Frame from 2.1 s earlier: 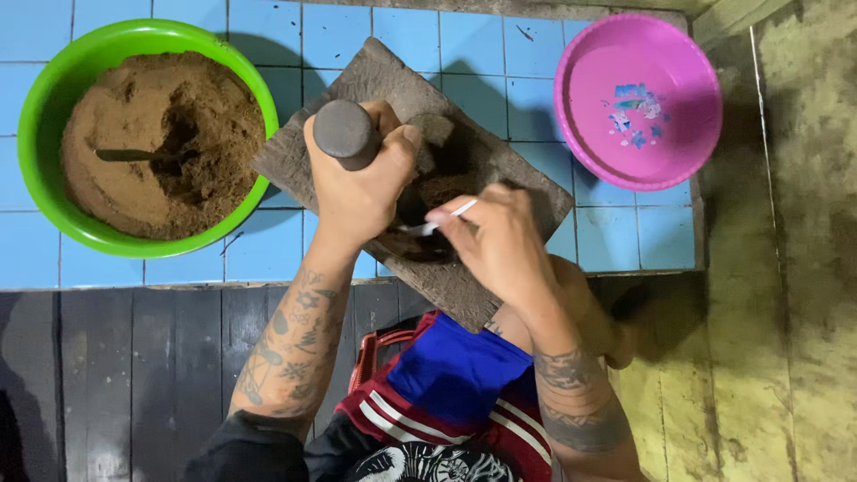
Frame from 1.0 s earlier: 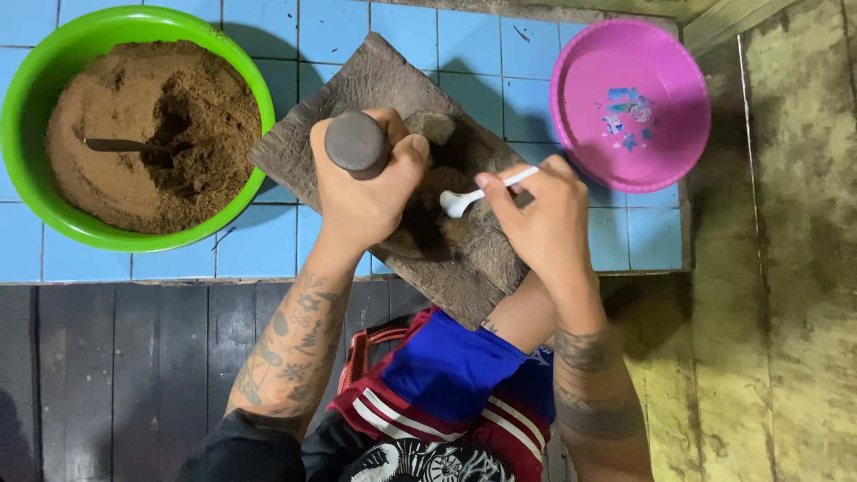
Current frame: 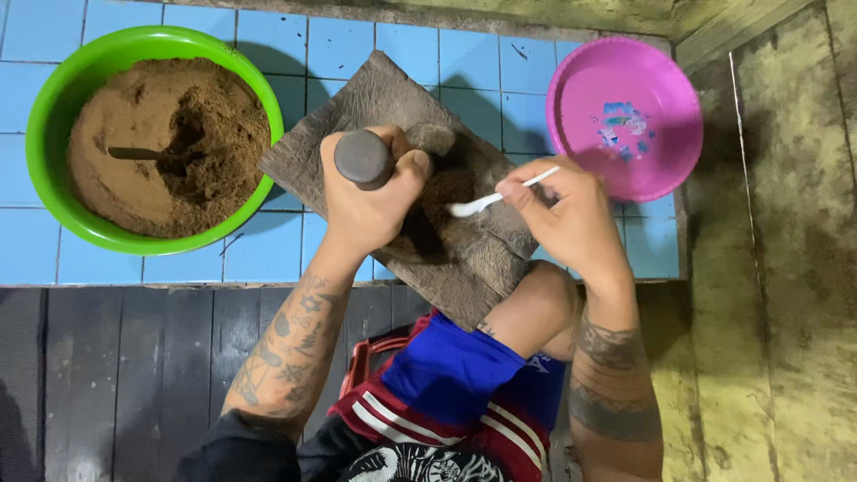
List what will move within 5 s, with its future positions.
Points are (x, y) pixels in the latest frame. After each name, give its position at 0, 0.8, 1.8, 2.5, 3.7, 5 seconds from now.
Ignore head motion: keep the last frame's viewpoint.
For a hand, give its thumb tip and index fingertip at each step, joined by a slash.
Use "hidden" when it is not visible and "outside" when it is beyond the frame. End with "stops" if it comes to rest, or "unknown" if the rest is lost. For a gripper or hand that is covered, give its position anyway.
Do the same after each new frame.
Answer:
dark wooden pestle: (366, 159) (338, 193) (352, 230) (352, 272) (345, 382) (352, 280)
white plastic spoon: (490, 199) (443, 240) (471, 213) (462, 207) (453, 205) (450, 188)
left hand: (414, 154)/(388, 187) (400, 176)/(381, 214) (407, 223)/(385, 252) (408, 250)/(390, 279) (433, 337)/(390, 374) (410, 243)/(390, 285)
right hand: (504, 184)/(503, 187) (442, 233)/(445, 232) (478, 215)/(472, 205) (459, 207)/(454, 212) (461, 206)/(455, 215) (465, 197)/(451, 198)

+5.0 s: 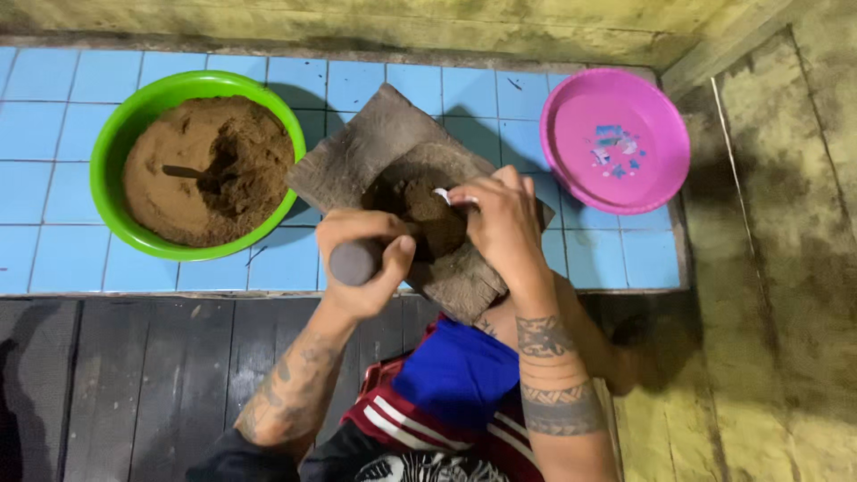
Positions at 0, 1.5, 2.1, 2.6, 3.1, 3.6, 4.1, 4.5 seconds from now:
dark wooden pestle: (359, 258) (350, 250) (319, 303) (297, 311) (323, 308) (332, 326) (340, 297) (357, 295)
white plastic spoon: (449, 197) (457, 194) (446, 205) (429, 208) (443, 207) (441, 209) (438, 213) (449, 208)
left hand: (407, 226)/(391, 264) (403, 227)/(389, 255) (386, 265)/(371, 303) (387, 278)/(362, 312) (398, 274)/(374, 312) (399, 276)/(360, 312) (408, 260)/(374, 301) (417, 260)/(392, 293)
right hand: (463, 204)/(449, 205) (477, 210)/(464, 204) (454, 212)/(447, 215) (441, 218)/(442, 213) (452, 207)/(446, 214) (455, 210)/(443, 214) (461, 217)/(443, 216) (456, 209)/(452, 218)

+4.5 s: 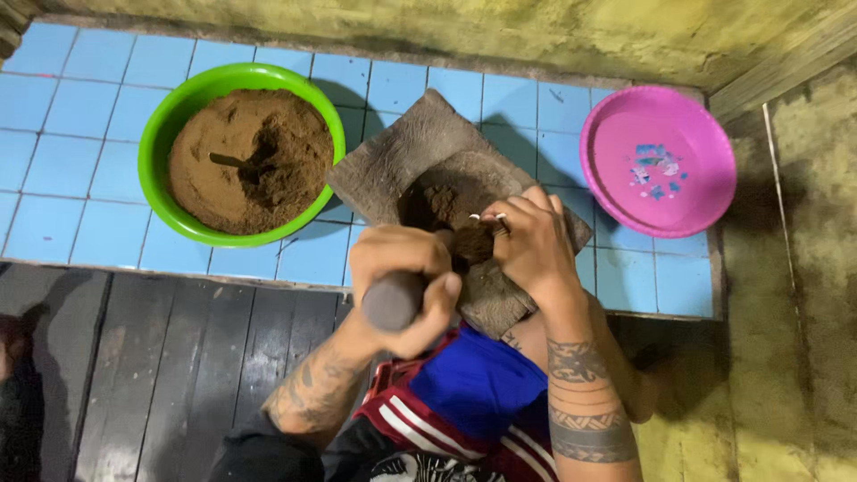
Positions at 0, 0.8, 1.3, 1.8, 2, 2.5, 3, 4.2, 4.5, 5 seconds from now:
dark wooden pestle: (396, 297) (407, 259) (431, 284) (405, 282) (389, 301) (393, 294) (389, 305) (455, 264) (418, 306) (418, 319)
white plastic spoon: (485, 217) (482, 199) (504, 201) (478, 204) (471, 222) (469, 221) (473, 222) (485, 200) (480, 211) (473, 224)
left hand: (460, 268)/(431, 299) (462, 240)/(442, 267) (478, 267)/(450, 285) (460, 256)/(431, 281) (453, 269)/(422, 305) (457, 264)/(424, 299) (456, 268)/(425, 307) (491, 244)/(470, 271) (485, 269)/(451, 308) (484, 288)/(448, 318)
right hand: (492, 218)/(487, 228) (504, 224)/(486, 211) (526, 199)/(509, 205) (501, 229)/(479, 218) (492, 235)/(478, 227) (490, 231)/(481, 226) (497, 229)/(480, 226) (496, 214)/(482, 207) (512, 215)/(484, 217) (492, 219)/(480, 229)

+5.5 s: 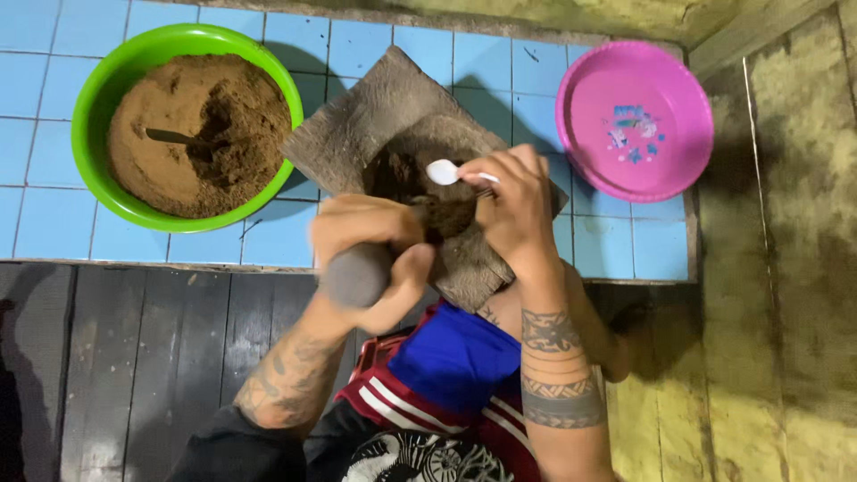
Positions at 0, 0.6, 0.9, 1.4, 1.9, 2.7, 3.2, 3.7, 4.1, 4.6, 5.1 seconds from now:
dark wooden pestle: (359, 274) (385, 234) (358, 283) (353, 283) (363, 245) (365, 248) (327, 262) (315, 231) (321, 240) (355, 264) (387, 260)
white plastic spoon: (455, 173) (445, 169) (448, 184) (452, 184) (438, 163) (448, 191) (450, 179) (411, 174) (416, 170) (447, 172) (462, 157)
left hand: (431, 238)/(403, 276) (430, 207)/(398, 241) (425, 244)/(392, 281) (427, 244)/(395, 282) (421, 216)/(399, 247) (428, 215)/(406, 255) (403, 223)/(381, 264) (379, 204)/(359, 238) (386, 211)/(368, 247) (409, 231)/(389, 265) (435, 221)/(407, 258)
right hand: (472, 174)/(459, 181) (470, 198)/(449, 181) (475, 193)/(450, 188) (480, 184)/(456, 189) (470, 202)/(440, 180) (478, 195)/(450, 188) (470, 197)/(456, 187) (420, 174)/(417, 173) (426, 167)/(421, 173) (453, 182)/(446, 179) (478, 156)/(464, 161)

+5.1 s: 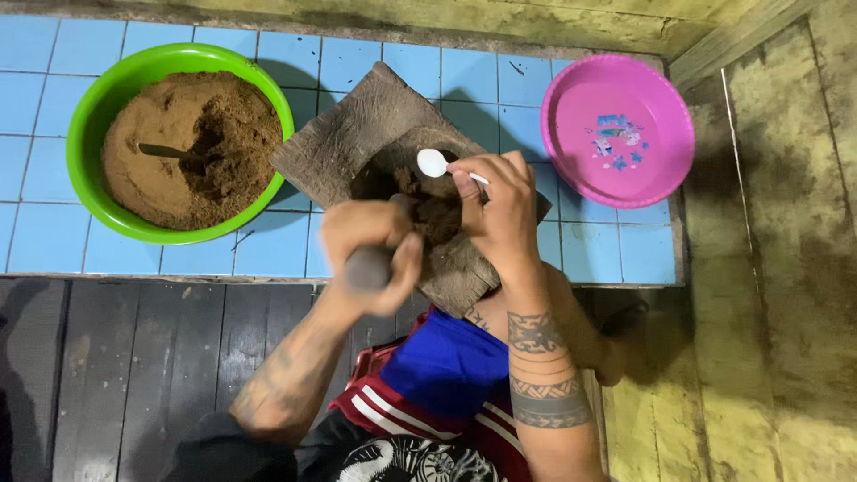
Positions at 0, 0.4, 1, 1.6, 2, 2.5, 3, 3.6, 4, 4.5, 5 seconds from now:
dark wooden pestle: (370, 268) (349, 314) (350, 234) (371, 234) (342, 265) (378, 227) (378, 255) (383, 198) (372, 220) (362, 228) (360, 229)
white plastic spoon: (446, 167) (436, 198) (443, 173) (454, 177) (431, 174) (445, 175) (449, 171) (456, 188) (453, 178) (458, 190) (457, 187)
left hand: (416, 229)/(391, 266) (415, 260)/(380, 299) (406, 216)/(383, 245) (414, 214)/(398, 237) (397, 237)/(378, 268) (423, 206)/(399, 235) (423, 229)/(397, 255) (422, 186)/(397, 214) (418, 207)/(392, 233) (415, 209)/(391, 241) (412, 207)/(384, 237)
right hand: (461, 166)/(449, 171) (458, 193)/(440, 199) (462, 178)/(441, 176) (477, 183)/(457, 182) (462, 192)/(429, 185) (475, 181)/(444, 177) (465, 182)/(449, 180) (475, 185)/(464, 186) (455, 178)/(456, 183) (455, 187)/(457, 187) (456, 182)/(452, 182)

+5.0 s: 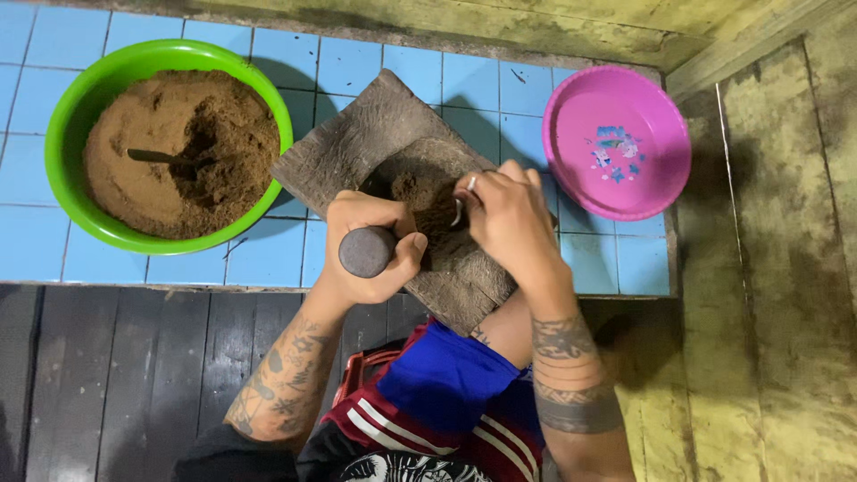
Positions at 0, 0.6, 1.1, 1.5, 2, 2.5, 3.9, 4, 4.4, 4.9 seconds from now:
dark wooden pestle: (368, 250) (348, 290) (343, 353) (366, 300) (372, 314) (404, 290) (402, 241) (381, 280) (430, 274) (404, 260)
white plastic spoon: (462, 202) (450, 195) (467, 171) (457, 193) (441, 198) (448, 195) (445, 191) (445, 205) stops
left hand: (423, 228)/(392, 258) (410, 259)/(376, 289) (424, 299)/(385, 340) (433, 270)/(412, 303) (442, 280)/(410, 317) (468, 265)/(437, 292) (453, 228)/(429, 253) (444, 259)/(419, 287) (472, 270)/(443, 279) (454, 246)/(428, 268)
right hand: (461, 197)/(457, 196) (460, 200)/(449, 200) (479, 173)/(467, 175) (457, 191)/(455, 190) (448, 207)/(439, 211) (452, 195)/(450, 207) (455, 196)/(452, 198) (449, 205)/(450, 207) (452, 206)/(448, 215) (460, 200)/(449, 207)

